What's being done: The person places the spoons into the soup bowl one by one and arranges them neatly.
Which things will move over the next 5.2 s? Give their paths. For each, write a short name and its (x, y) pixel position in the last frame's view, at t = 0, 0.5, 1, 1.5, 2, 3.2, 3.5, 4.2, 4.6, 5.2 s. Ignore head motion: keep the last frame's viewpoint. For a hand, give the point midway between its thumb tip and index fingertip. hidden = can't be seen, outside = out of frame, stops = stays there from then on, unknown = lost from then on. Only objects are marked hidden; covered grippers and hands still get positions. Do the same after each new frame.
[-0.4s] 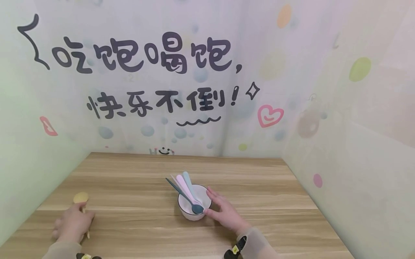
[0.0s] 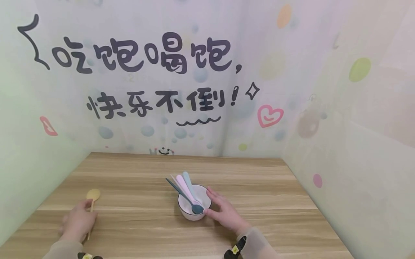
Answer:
yellow spoon: (91, 209) (103, 206) (110, 205) (110, 205) (110, 204) (119, 200) (122, 198) (134, 193) (142, 189) (154, 187)
left hand: (95, 204) (101, 202) (111, 201) (109, 208) (109, 207) (115, 203) (117, 202) (128, 197) (135, 194) (148, 190)

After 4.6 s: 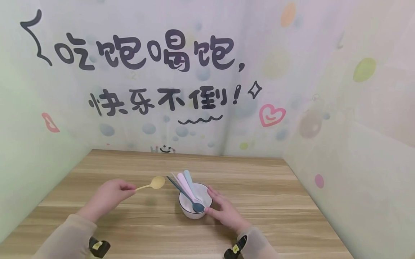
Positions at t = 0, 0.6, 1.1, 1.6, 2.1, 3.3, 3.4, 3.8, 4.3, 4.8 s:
yellow spoon: (143, 187) (156, 185) (166, 188) (176, 192) (183, 194) (186, 199) stops
left hand: (137, 191) (150, 188) (160, 189) (169, 192) (176, 195) (181, 198) (181, 198) (181, 196) stops

